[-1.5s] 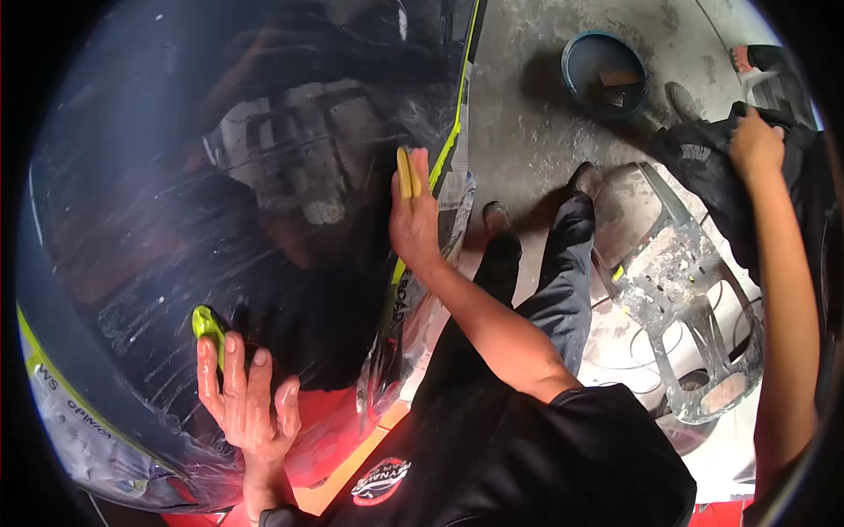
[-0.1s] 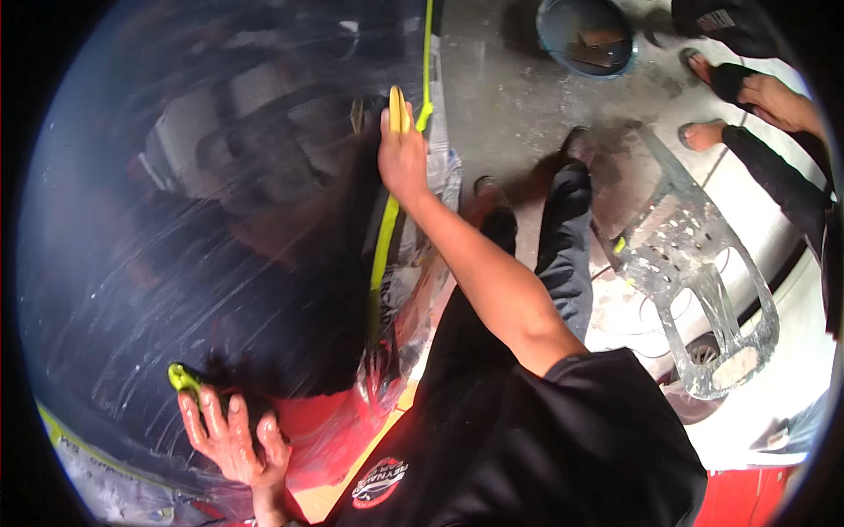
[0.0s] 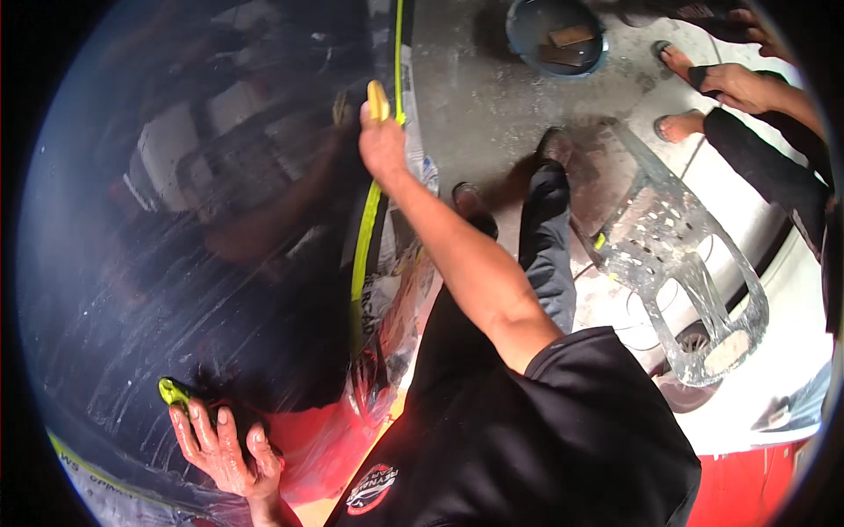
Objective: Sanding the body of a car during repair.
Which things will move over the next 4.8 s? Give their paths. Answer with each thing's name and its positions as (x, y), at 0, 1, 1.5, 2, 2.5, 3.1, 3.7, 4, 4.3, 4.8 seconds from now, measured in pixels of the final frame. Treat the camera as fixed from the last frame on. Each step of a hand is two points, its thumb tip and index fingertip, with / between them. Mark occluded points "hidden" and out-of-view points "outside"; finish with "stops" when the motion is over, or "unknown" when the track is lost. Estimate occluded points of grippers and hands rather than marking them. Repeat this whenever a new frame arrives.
yellow sanding block wrapped in gray sandpaper: (377, 101) (379, 121) (362, 157) (367, 132) (406, 96) (382, 118) (409, 93) (376, 125) (376, 129) (397, 100)
left hand: (247, 432)/(217, 405) (246, 425)/(219, 400) (247, 433)/(218, 408) (245, 433)/(217, 409) (250, 425)/(222, 401) (246, 432)/(219, 408) (263, 424)/(229, 400) (260, 430)/(226, 409) (260, 430)/(225, 408) (252, 425)/(222, 403)
right hand: (366, 109)/(381, 114) (361, 127)/(379, 118) (350, 160)/(367, 161) (358, 136)/(375, 133) (388, 101)/(399, 112) (371, 124)/(380, 129) (398, 93)/(395, 119) (371, 121)/(372, 144) (367, 127)/(374, 154) (385, 102)/(387, 131)

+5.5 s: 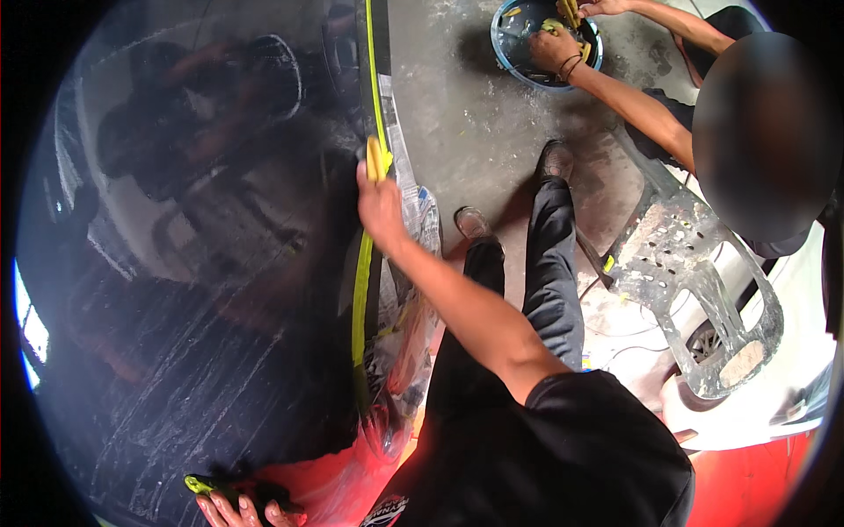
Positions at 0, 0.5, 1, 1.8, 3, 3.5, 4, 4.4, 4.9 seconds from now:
yellow sanding block wrapped in gray sandpaper: (374, 159) (394, 129) (366, 182) (382, 157) (386, 156) (389, 153) (390, 87) (383, 101) (386, 90)
left hand: (294, 520)/(255, 500) (278, 500)/(246, 484) (279, 504)/(243, 490) (265, 505)/(235, 492) (288, 508)/(254, 497) (293, 502)/(254, 491) (286, 498)/(251, 488) (274, 496)/(240, 481) (269, 495)/(241, 483)
right hand: (361, 164)/(368, 192) (381, 133)/(383, 163) (354, 185)/(361, 211) (367, 157)/(364, 185) (373, 151)/(370, 171) (377, 154)/(376, 171) (375, 103)/(376, 131) stops

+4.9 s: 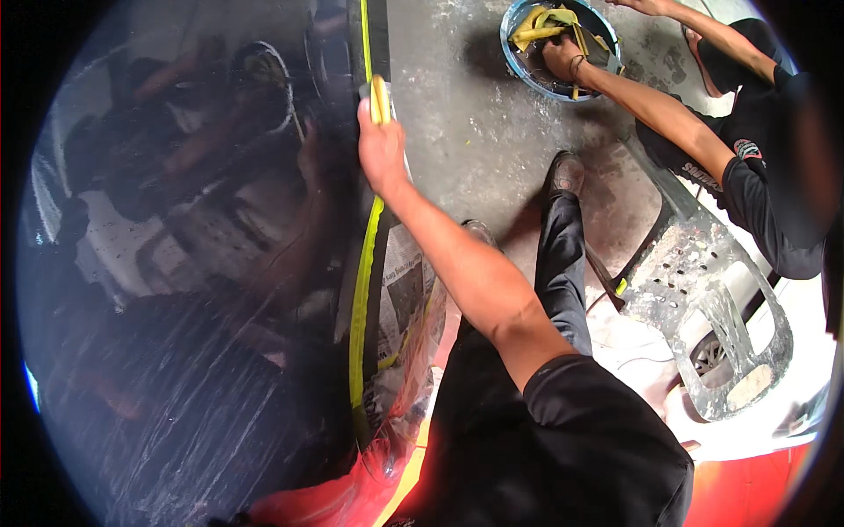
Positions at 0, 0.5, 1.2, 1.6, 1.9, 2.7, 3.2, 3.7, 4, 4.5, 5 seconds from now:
yellow sanding block wrapped in gray sandpaper: (378, 101) (382, 123) (377, 100) (380, 110) (391, 81) (372, 107) (370, 166) (365, 136) (377, 193) (382, 152) (386, 160)
right hand: (362, 118)/(365, 144) (368, 129)/(369, 157) (357, 109)/(362, 126) (365, 119)/(366, 143) (370, 100)/(370, 133) (355, 121)/(364, 140) (351, 152)/(357, 139) (349, 137)/(354, 138) (361, 174)/(365, 191) (370, 155)/(371, 186) (368, 152)/(369, 172)

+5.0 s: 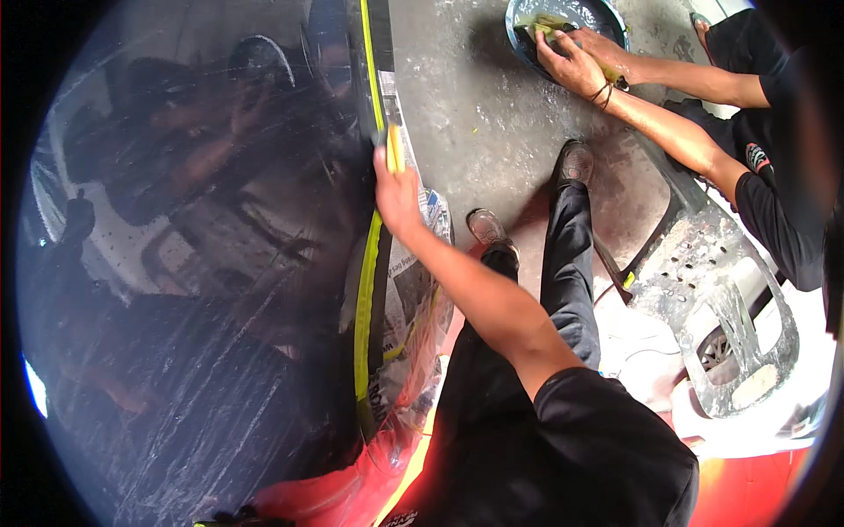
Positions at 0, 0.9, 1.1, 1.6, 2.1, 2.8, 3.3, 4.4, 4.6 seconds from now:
yellow sanding block wrapped in gray sandpaper: (393, 149) (387, 66) (391, 133) (371, 60) (371, 108) (387, 95) (387, 151) (394, 70) (385, 151)
left hand: outside outside outside outside/(249, 524) outside/(250, 526) outside outside/(253, 526) outside/(242, 523) outside/(250, 526)
right hand: (374, 141)/(375, 161) (369, 84)/(370, 111) (373, 118)/(373, 132) (353, 82)/(363, 107) (349, 115)/(351, 97) (366, 105)/(371, 133) (372, 146)/(379, 178) (372, 93)/(376, 124) (370, 136)/(378, 164)

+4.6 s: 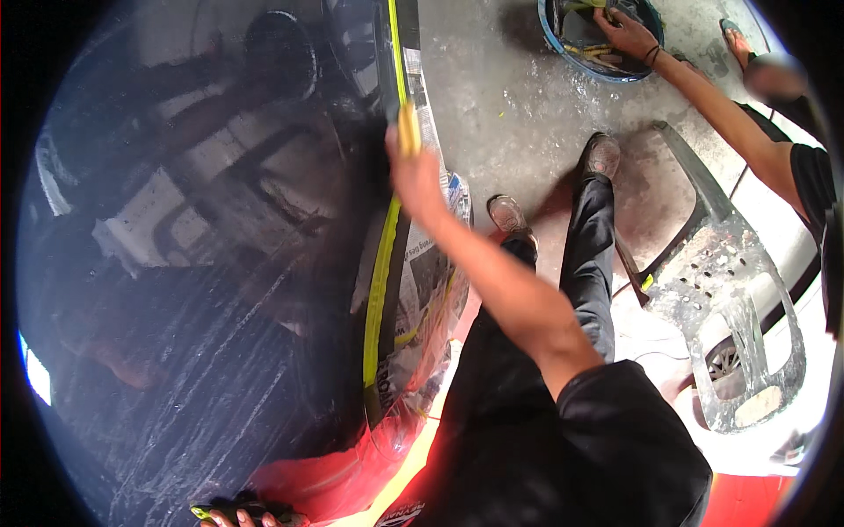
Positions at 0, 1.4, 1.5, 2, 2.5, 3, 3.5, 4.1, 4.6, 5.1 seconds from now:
yellow sanding block wrapped in gray sandpaper: (407, 130) (407, 147) (407, 142) (406, 167) (555, 78) (623, 2) outside (395, 61) (606, 77) (608, 108)
left hand: (280, 523)/(246, 508) (272, 518)/(236, 506) (276, 518)/(240, 505) (269, 516)/(239, 505) (269, 524)/(238, 517) (416, 321)/(399, 297) (441, 248)/(430, 220) (412, 135)/(384, 107) (402, 143)/(398, 96) (409, 210)/(402, 164)
right hand: (392, 114)/(400, 143) (386, 167)/(403, 149) (389, 161)/(405, 145) (389, 169)/(399, 179) (539, 94)/(540, 84) (617, 5)/(621, 9) outside/(659, 4) (431, 84)/(422, 29) (606, 70)/(578, 74) (601, 104)/(592, 132)

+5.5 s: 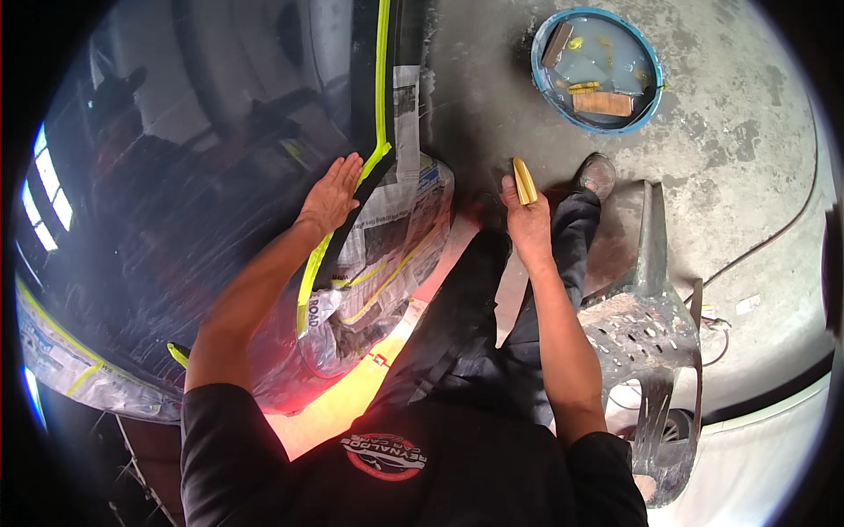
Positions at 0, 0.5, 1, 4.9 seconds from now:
yellow sanding block wrapped in gray sandpaper: (521, 182) (521, 180) (469, 123) (357, 54)
left hand: (359, 202)/(362, 167) (354, 215)/(353, 179) (73, 323)/(50, 310) unknown
right hand: (505, 179)/(506, 184) (507, 179)/(509, 194) (450, 127)/(464, 130) (344, 51)/(361, 30)

